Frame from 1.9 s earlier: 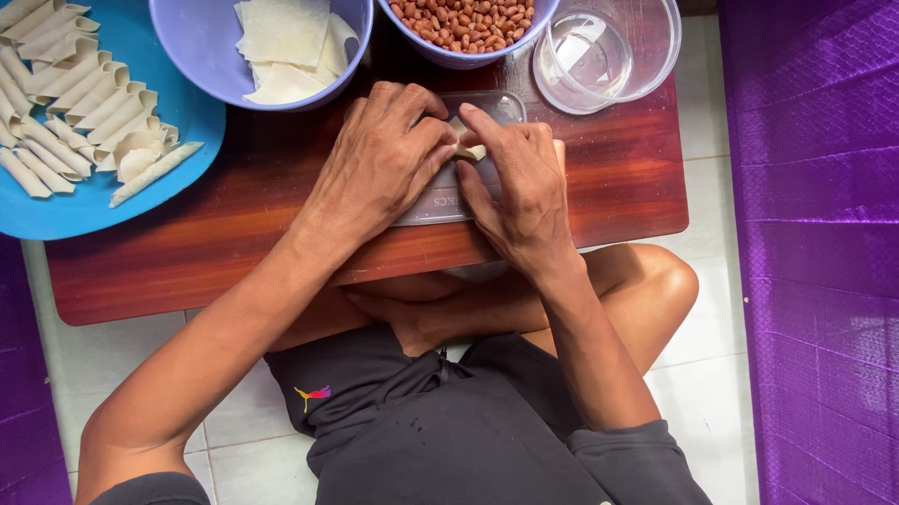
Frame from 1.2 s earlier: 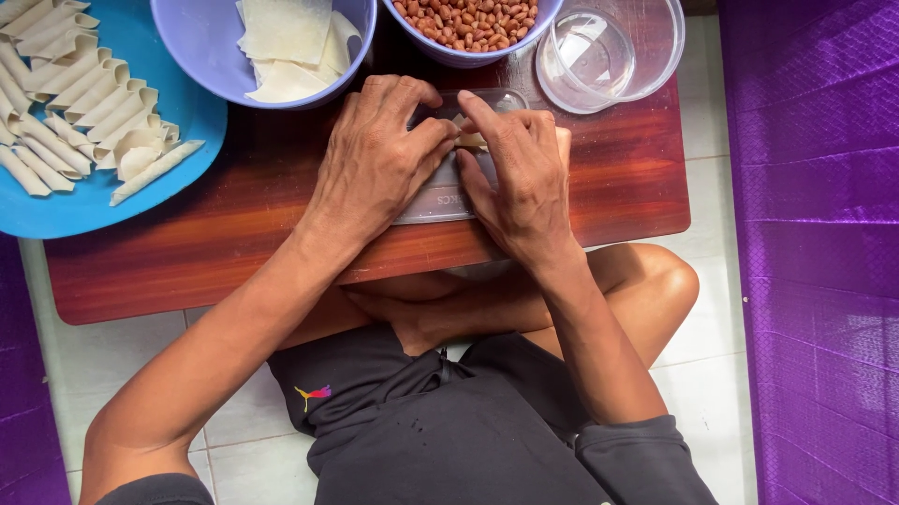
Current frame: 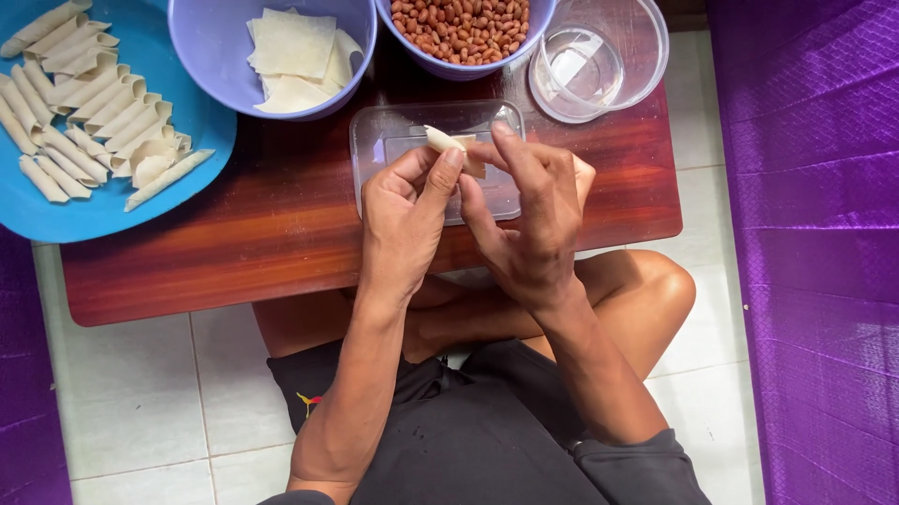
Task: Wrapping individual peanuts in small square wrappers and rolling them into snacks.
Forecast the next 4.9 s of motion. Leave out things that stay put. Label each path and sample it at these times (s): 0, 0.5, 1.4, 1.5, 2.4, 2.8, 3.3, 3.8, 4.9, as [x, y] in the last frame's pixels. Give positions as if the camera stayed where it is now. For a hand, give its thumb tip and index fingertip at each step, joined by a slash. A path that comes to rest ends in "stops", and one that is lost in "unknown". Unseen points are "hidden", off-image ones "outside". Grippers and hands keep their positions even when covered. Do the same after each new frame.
rolled peanut wrapper: [449, 144] [518, 134] [517, 130] [517, 129] [509, 131] [459, 143] [222, 203] [101, 273] [90, 227]
left hand: [458, 159]/[473, 160] [522, 139]/[536, 139] [517, 135]/[531, 141] [515, 136]/[530, 141] [533, 139]/[526, 141] [485, 152]/[475, 153] [235, 212]/[230, 195] [100, 283]/[102, 274] [85, 231]/[68, 226]
right hand: [463, 174]/[498, 128] [633, 45]/[603, 74] [572, 155]/[528, 115] [573, 164]/[528, 121] [517, 157]/[549, 98] [468, 162]/[495, 103] [229, 220]/[181, 172] [84, 274]/[39, 256] [46, 194]/outside

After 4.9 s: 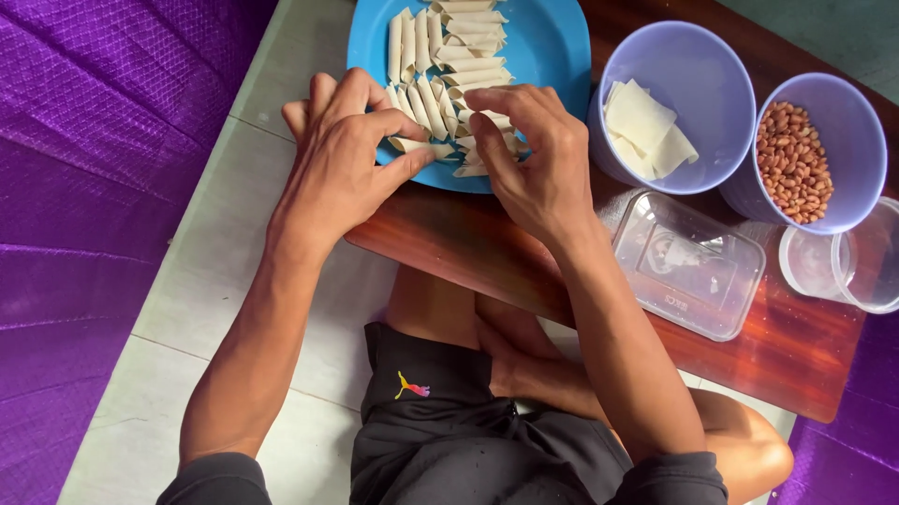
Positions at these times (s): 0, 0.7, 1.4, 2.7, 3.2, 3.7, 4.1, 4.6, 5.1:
rolled peanut wrapper: [421, 147] [430, 148] [422, 148] [422, 148] [422, 148] [432, 160] [432, 160] [432, 156] [375, 190]
left hand: [436, 155]/[424, 141] [427, 145]/[419, 139] [465, 148]/[466, 136] [694, 297]/[696, 286] [442, 181]/[452, 133] [434, 164]/[428, 155] [433, 163]/[425, 157] [431, 156]/[424, 153] [387, 105]/[393, 87]
right hand: [477, 126]/[470, 100] [479, 133]/[469, 106] [521, 156]/[519, 128] [763, 328]/[712, 369] [683, 290]/[653, 324] [559, 177]/[517, 202] [501, 243]/[509, 218] [501, 209]/[498, 203] [496, 213]/[497, 211]

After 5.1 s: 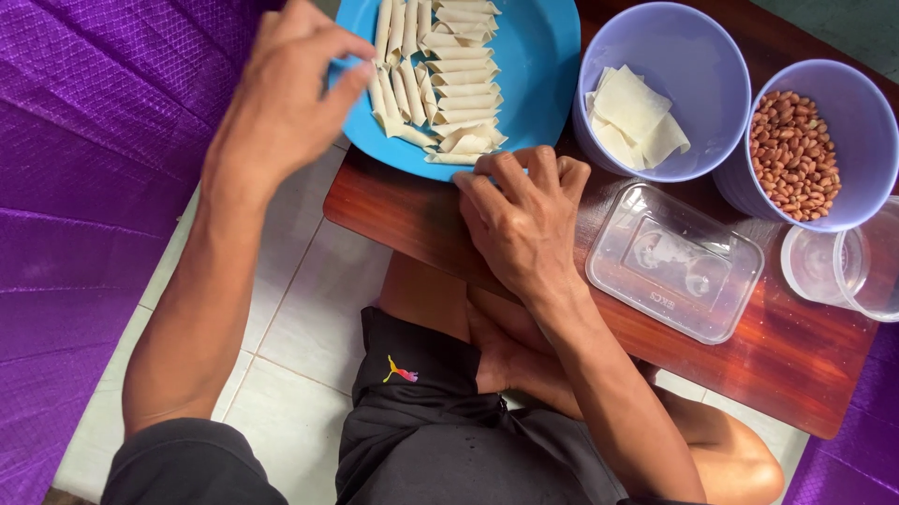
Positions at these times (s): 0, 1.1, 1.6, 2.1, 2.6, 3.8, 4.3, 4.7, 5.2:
blue plate of rolled snacks: [457, 67] [438, 135] [439, 135] [442, 135] [435, 136] [460, 143] stops
left hand: [361, 68]/[368, 52] [319, 159]/[317, 73] [326, 144]/[313, 56] [306, 124]/[297, 82] [317, 105]/[312, 83] [635, 140]/[623, 140] [642, 140]/[636, 134] [597, 144]/[609, 137] [649, 114]/[726, 41]
right hand: [464, 177]/[463, 174] [460, 207]/[465, 184] [462, 209]/[469, 188] [466, 205]/[472, 190] [483, 217]/[489, 196] [744, 237]/[757, 222] [741, 240]/[753, 228] [737, 242]/[748, 230] [740, 247]/[753, 237]

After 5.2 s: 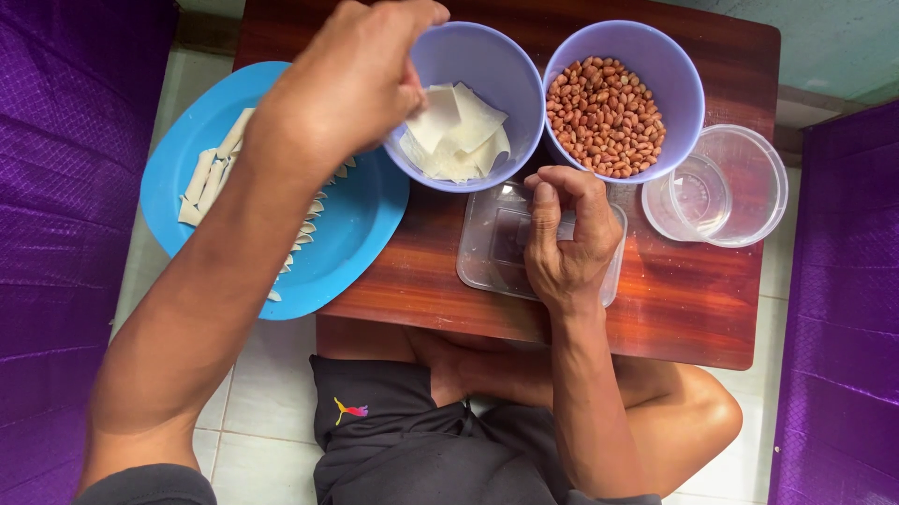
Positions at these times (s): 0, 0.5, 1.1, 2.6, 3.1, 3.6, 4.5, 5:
square wrapper sheet: [426, 115] [531, 241] [555, 245] [552, 246] [548, 242] [564, 262] [560, 244] [552, 245]
left hand: [411, 97]/[441, 10] [542, 204]/[533, 214] [536, 239]/[545, 213] [552, 279]/[548, 222] [547, 269]/[548, 241] [558, 246]/[568, 245] [556, 226]/[571, 223] [564, 236]/[572, 229]
right hand: [542, 186]/[545, 172] [563, 235]/[600, 199] [574, 243]/[591, 225] [585, 257]/[603, 223] [597, 256]/[607, 226] [573, 270]/[610, 229] [574, 227]/[613, 190] [591, 236]/[607, 194]

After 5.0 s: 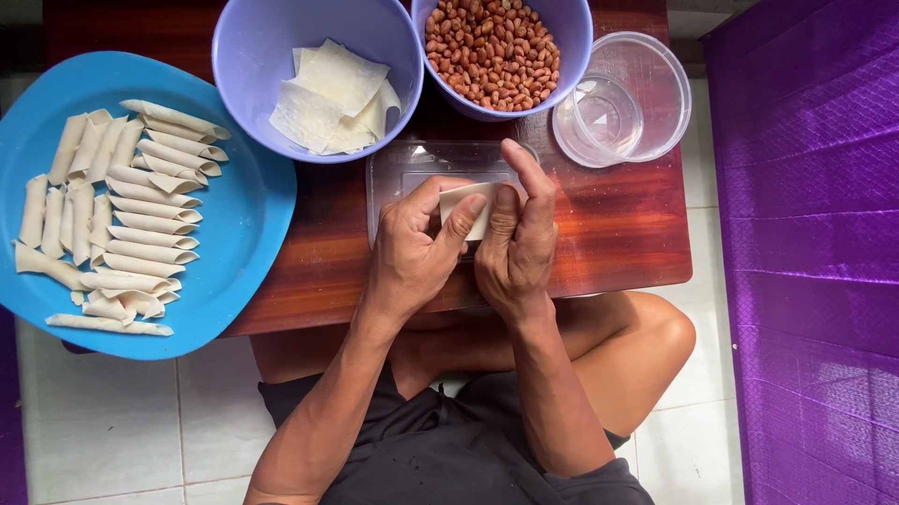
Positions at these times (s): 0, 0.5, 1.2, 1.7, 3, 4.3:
left hand: [480, 198]/[489, 186] [479, 201]/[489, 186] [459, 187]/[475, 171] [452, 184]/[470, 174] [475, 191]/[478, 176] [475, 191]/[478, 186]
right hand: [508, 190]/[514, 140] [502, 190]/[524, 139] [494, 193]/[545, 144] [502, 191]/[554, 145] [492, 200]/[528, 148] [488, 197]/[545, 138]

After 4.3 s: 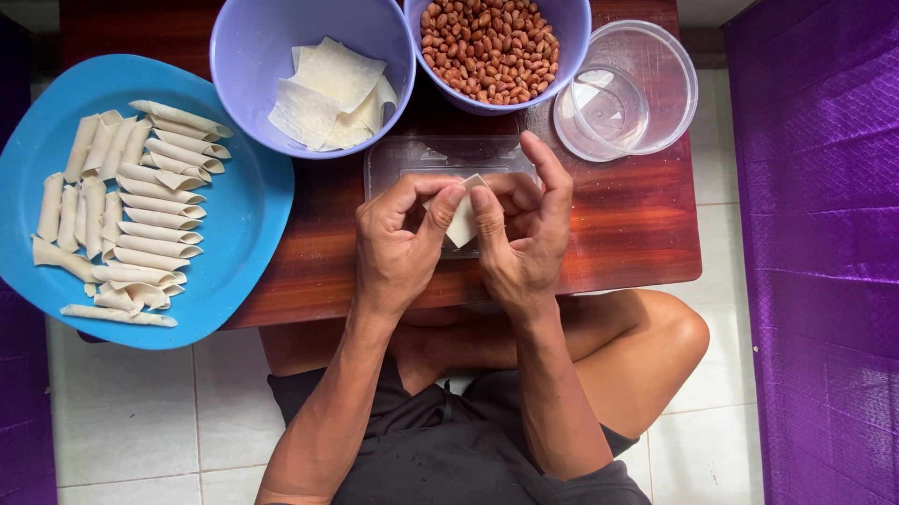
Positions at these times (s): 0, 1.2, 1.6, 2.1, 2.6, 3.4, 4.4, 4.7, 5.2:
square wrapper sheet: [462, 212] [468, 199] [458, 218] [460, 214] [455, 220] [476, 192] [466, 207] [495, 209] [465, 217]
left hand: [466, 187]/[470, 182] [458, 189]/[455, 179] [461, 189]/[462, 187] [462, 185]/[465, 184] [457, 183]/[460, 184] [460, 191]/[460, 187] [460, 186]/[463, 179] [472, 220]/[470, 219] [448, 194]/[450, 187]
right hand: [481, 193]/[537, 133] [492, 183]/[552, 137] [488, 191]/[529, 140] [475, 191]/[527, 137] [465, 203]/[516, 146] [501, 184]/[568, 132] [483, 197]/[545, 141] [496, 185]/[560, 117] [467, 209]/[494, 143]

